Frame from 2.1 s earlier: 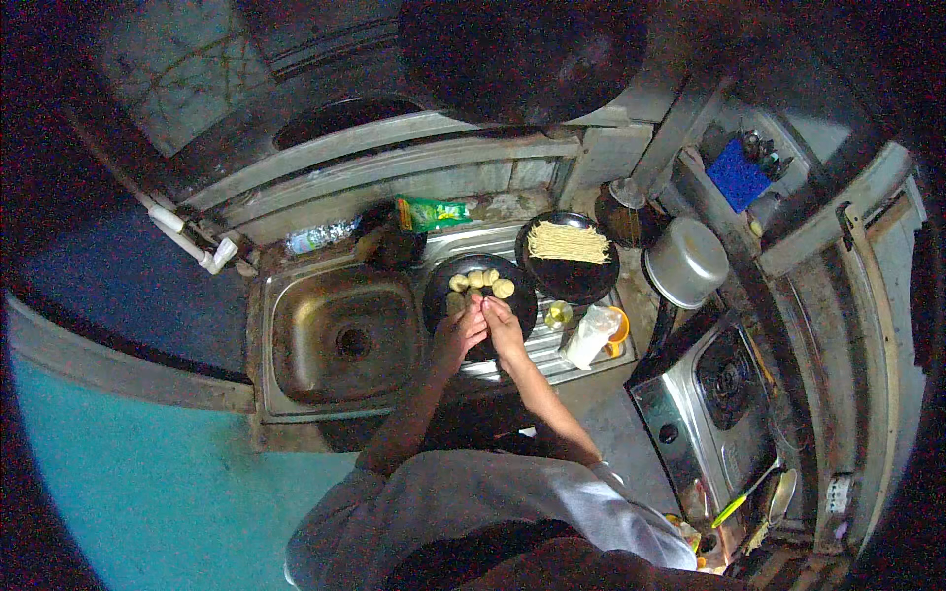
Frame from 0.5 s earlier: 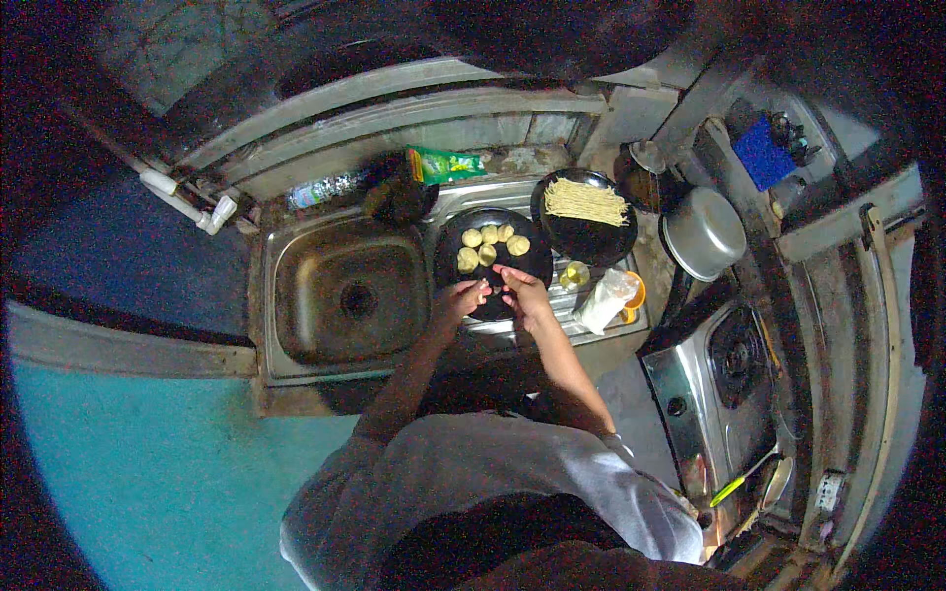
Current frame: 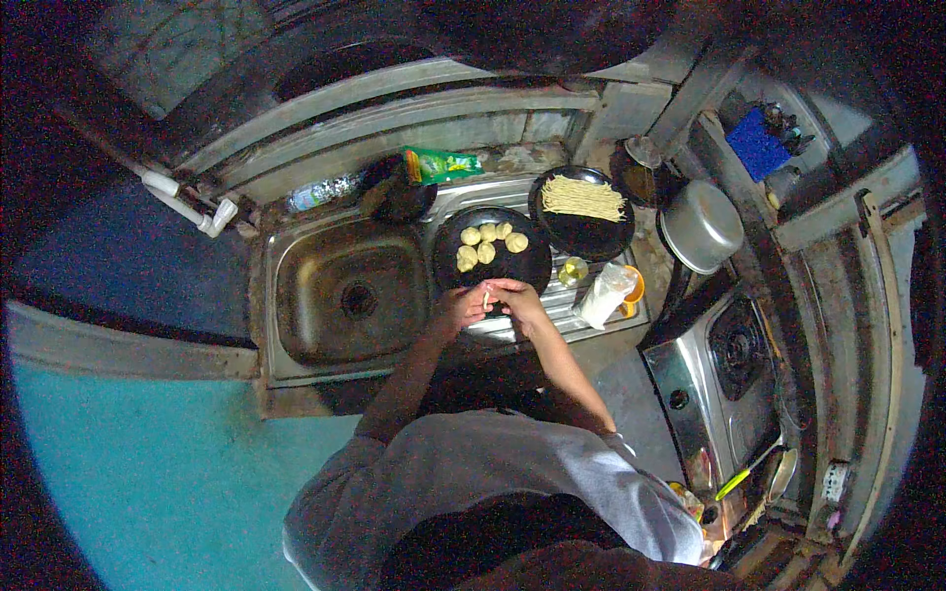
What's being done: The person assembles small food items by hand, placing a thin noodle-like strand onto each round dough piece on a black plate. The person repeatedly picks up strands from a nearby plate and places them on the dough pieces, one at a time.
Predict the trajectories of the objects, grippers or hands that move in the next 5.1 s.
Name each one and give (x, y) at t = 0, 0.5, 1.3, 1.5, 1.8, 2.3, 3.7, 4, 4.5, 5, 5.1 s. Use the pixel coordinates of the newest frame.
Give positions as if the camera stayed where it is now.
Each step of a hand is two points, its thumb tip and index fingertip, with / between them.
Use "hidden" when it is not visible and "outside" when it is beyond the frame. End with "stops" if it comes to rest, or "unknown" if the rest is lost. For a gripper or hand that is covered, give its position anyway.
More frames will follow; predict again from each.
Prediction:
thin pale dough strand: (486, 298) (483, 302) (494, 302) (496, 301) (499, 298) hidden (513, 282) (513, 281) (501, 285) stops
left hand: (475, 287)/(486, 293) (481, 298)/(486, 293) (488, 307)/(489, 306) (490, 310)/(492, 309) (492, 311)/(492, 309) (499, 305)/(495, 295) (504, 294)/(496, 290) (498, 298)/(492, 294) (499, 297)/(487, 279) (494, 301)/(489, 301) (496, 304)/(491, 300)
right hand: (489, 289)/(488, 286) (490, 282)/(487, 283) (492, 293)/(490, 295) (500, 293)/(495, 293) (508, 282)/(506, 286) (523, 285)/(512, 298) (512, 281)/(510, 279) (519, 275)/(517, 275) (510, 276)/(507, 278) (517, 273)/(514, 275) (519, 272)/(516, 273)

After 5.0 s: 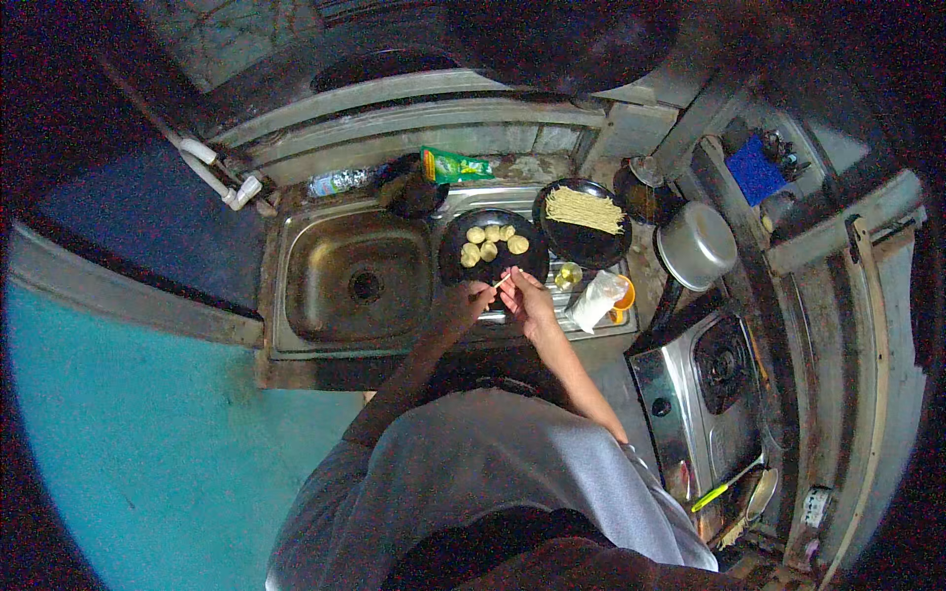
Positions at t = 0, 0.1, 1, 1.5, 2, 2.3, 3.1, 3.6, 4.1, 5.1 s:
left hand: (491, 296)/(486, 296) (492, 299)/(488, 296) (492, 291)/(487, 282) (492, 290)/(498, 298) (492, 301)/(499, 280) (493, 316)/(494, 284) (486, 307)/(486, 306) (484, 313)/(481, 315) (486, 305)/(481, 290) (487, 293)/(484, 293)
right hand: (514, 270)/(511, 272) (516, 270)/(513, 271) (500, 276)/(497, 275) (510, 270)/(506, 271) (504, 288)/(493, 293) (509, 287)/(506, 288) (502, 296)/(509, 284) (506, 289)/(516, 279) (508, 280)/(506, 279) (498, 280)/(492, 283)

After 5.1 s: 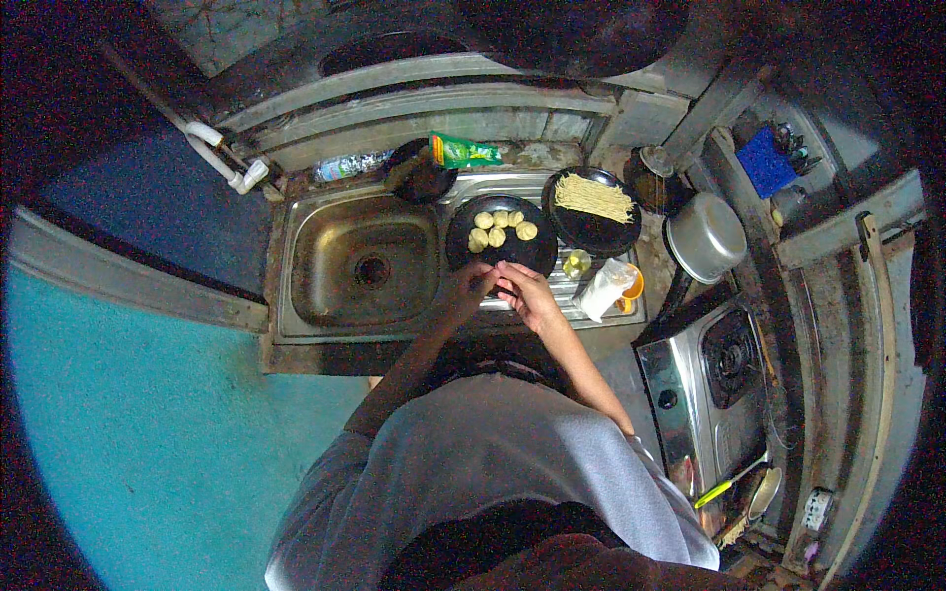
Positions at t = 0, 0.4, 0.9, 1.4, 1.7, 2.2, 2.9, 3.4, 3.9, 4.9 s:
thin pale dough strand: (504, 273) (504, 273) (511, 275) (515, 277) (508, 281) (502, 282) (504, 279) (501, 274) (489, 275) (483, 268)
left hand: (496, 278)/(493, 278) (493, 277)/(495, 281) (489, 281)/(495, 277) (494, 293)/(496, 277) (492, 290)/(493, 280) (484, 297)/(482, 282) (494, 291)/(489, 287) (487, 284)/(486, 283) (474, 270)/(485, 267) (485, 280)/(471, 253)
right hand: (507, 265)/(501, 268) (511, 263)/(500, 263) (520, 262)/(511, 263) (511, 277)/(517, 265) (516, 273)/(522, 267) (518, 271)/(516, 265) (517, 272)/(518, 267) (520, 269)/(510, 276) (514, 272)/(496, 281) (496, 288)/(493, 288)

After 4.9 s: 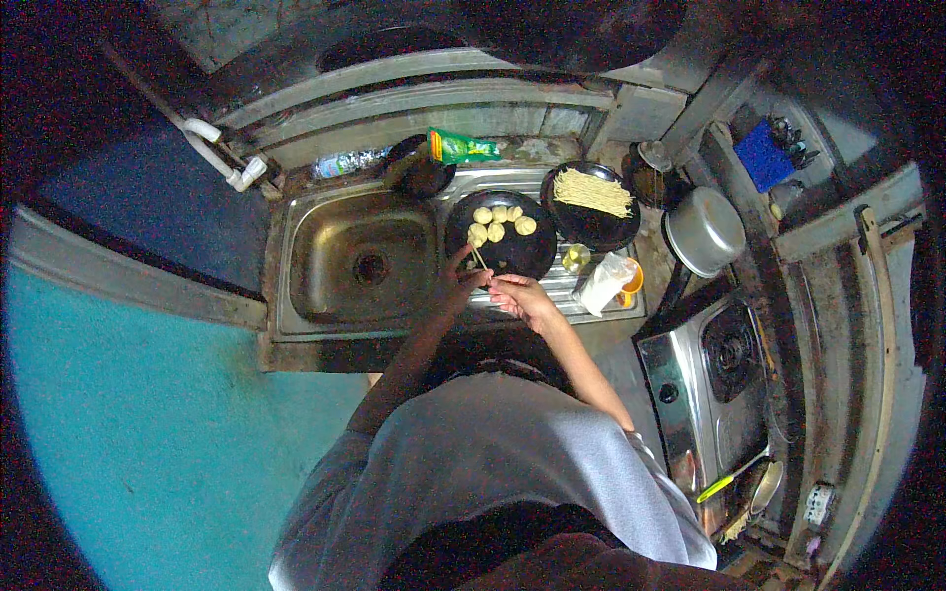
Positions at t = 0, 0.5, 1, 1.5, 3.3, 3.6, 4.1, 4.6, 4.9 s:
thin pale dough strand: (482, 263) (492, 270) (539, 266) (539, 251) hidden hidden hidden hidden hidden
left hand: (485, 274)/(471, 248) (483, 278)/(483, 270) (482, 286)/(482, 285) (472, 294)/(473, 297) (457, 296)/(458, 302) (460, 283)/(459, 285) (473, 274)/(473, 267) stops
right hand: (496, 283)/(493, 282) (511, 276)/(507, 270) (544, 260)/(541, 252) (565, 243)/(562, 234) (581, 212)/(583, 210) (502, 278)/(499, 278) (522, 274)/(517, 271) stops

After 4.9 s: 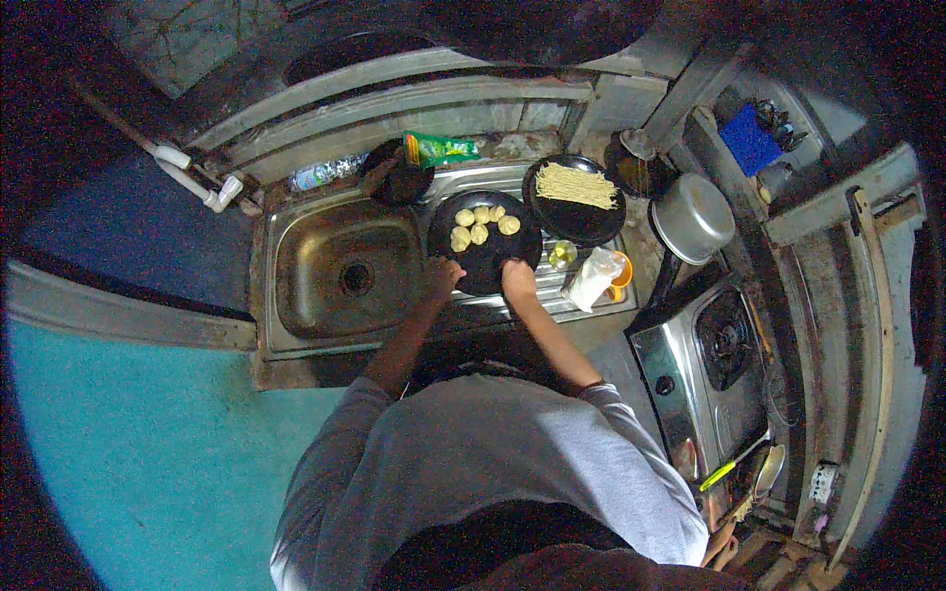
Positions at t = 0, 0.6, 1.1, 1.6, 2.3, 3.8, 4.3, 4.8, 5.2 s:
left hand: (465, 275)/(458, 272) (466, 275)/(459, 272) (465, 272)/(463, 271) (466, 273)/(463, 270) (466, 273)/(463, 271) (473, 266)/(469, 259) (476, 276)/(480, 279) stops
right hand: (509, 271)/(509, 275) (499, 255)/(497, 253) (500, 274)/(500, 280) (504, 278)/(501, 277) (499, 267)/(499, 268) (477, 265)/(472, 263) (482, 262)/(478, 261) (476, 265)/(472, 267) (481, 271)/(477, 269)

